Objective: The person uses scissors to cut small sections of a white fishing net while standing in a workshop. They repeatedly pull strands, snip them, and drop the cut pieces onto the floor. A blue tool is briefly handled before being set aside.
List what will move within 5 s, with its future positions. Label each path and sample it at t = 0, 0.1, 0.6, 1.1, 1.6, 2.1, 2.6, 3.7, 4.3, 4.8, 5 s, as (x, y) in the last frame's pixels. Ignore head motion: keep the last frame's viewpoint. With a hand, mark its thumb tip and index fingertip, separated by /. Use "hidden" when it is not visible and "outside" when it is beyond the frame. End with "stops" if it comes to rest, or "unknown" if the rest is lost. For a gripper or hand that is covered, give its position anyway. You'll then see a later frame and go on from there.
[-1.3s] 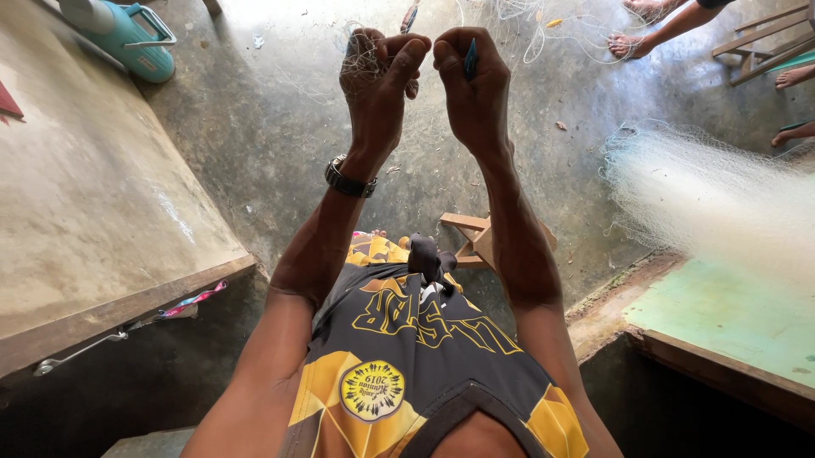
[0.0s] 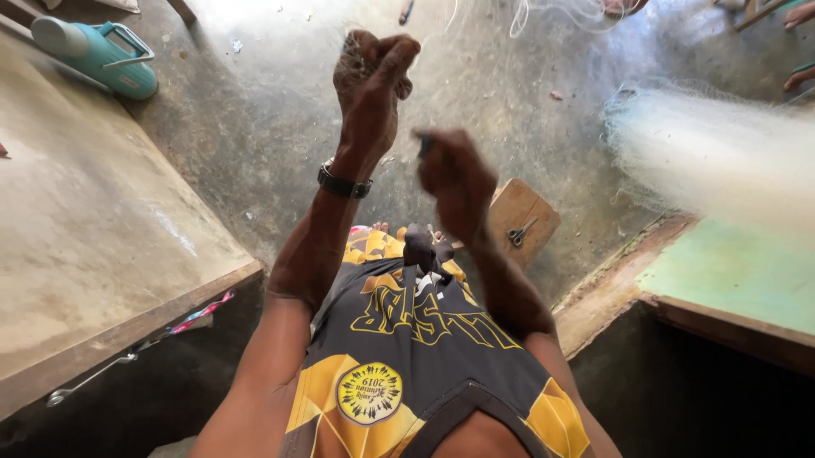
blue netting needle: (424, 145) (443, 107) (458, 78) (503, 37) (518, 222) (418, 261) (375, 273) (446, 76) (443, 69) (364, 264) (392, 215)
thin white fishing net section: (353, 56) (354, 56) (357, 56) (351, 54) (333, 40) (372, 59) (347, 62) (333, 68) (359, 67) (348, 75) (339, 72)
left hand: (411, 50)/(382, 62) (410, 49)/(401, 55) (420, 46)/(414, 53) (409, 44)/(394, 52) (388, 31)/(377, 36) (424, 58)/(418, 62) (399, 73)/(374, 65) (380, 52)/(370, 61) (405, 55)/(393, 64) (390, 61)/(379, 63) (382, 57)/(370, 61)
right hand: (429, 150)/(418, 135) (451, 117)/(445, 107) (462, 82)/(466, 72) (492, 54)/(481, 38) (494, 215)/(493, 201) (409, 260)/(404, 241) (354, 274)/(351, 234) (424, 61)/(428, 59) (447, 58)/(456, 31) (368, 260)/(353, 254) (444, 206)/(406, 201)

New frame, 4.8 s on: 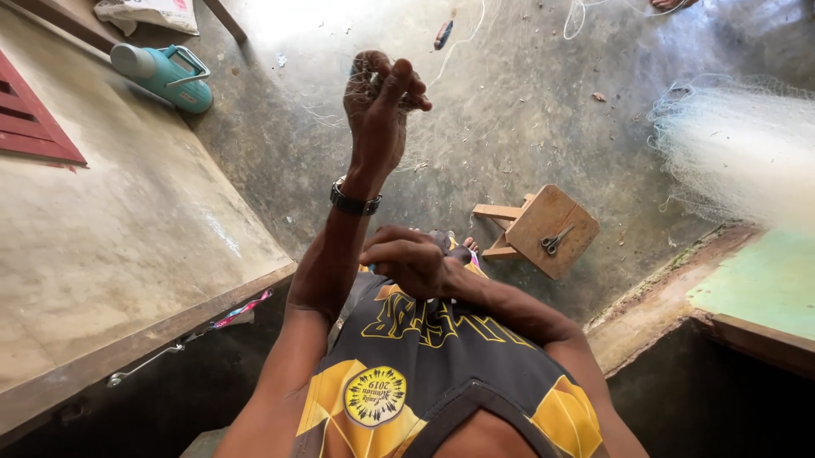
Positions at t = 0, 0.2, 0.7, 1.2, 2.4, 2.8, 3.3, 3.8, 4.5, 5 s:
blue netting needle: (374, 267) (402, 220) (476, 93) (556, 118) (672, 95) (494, 67) (651, 92) outside (700, 43) (606, 37)
thin white fishing net section: (364, 84) (355, 82) (374, 89) (377, 89) (347, 82) (411, 94) (429, 102) (432, 94) (426, 99) (470, 123)
left hand: (404, 70)/(394, 72) (396, 66)/(385, 70) (411, 74)/(402, 80) (415, 81)/(405, 86) (402, 86)/(368, 72) (459, 96)/(435, 91) (465, 96)/(447, 96) (488, 72)/(480, 76) (480, 79)/(445, 94) (537, 101)/(527, 105)
right hand: (379, 263)/(364, 256) (455, 212)/(421, 205) (450, 83)/(452, 77) (568, 115)/(569, 103) (620, 82)/(626, 83) (463, 82)/(469, 76) (605, 96)/(635, 64) (749, 35)/(760, 35) (786, 37)/(719, 52) (605, 35)/(618, 21)

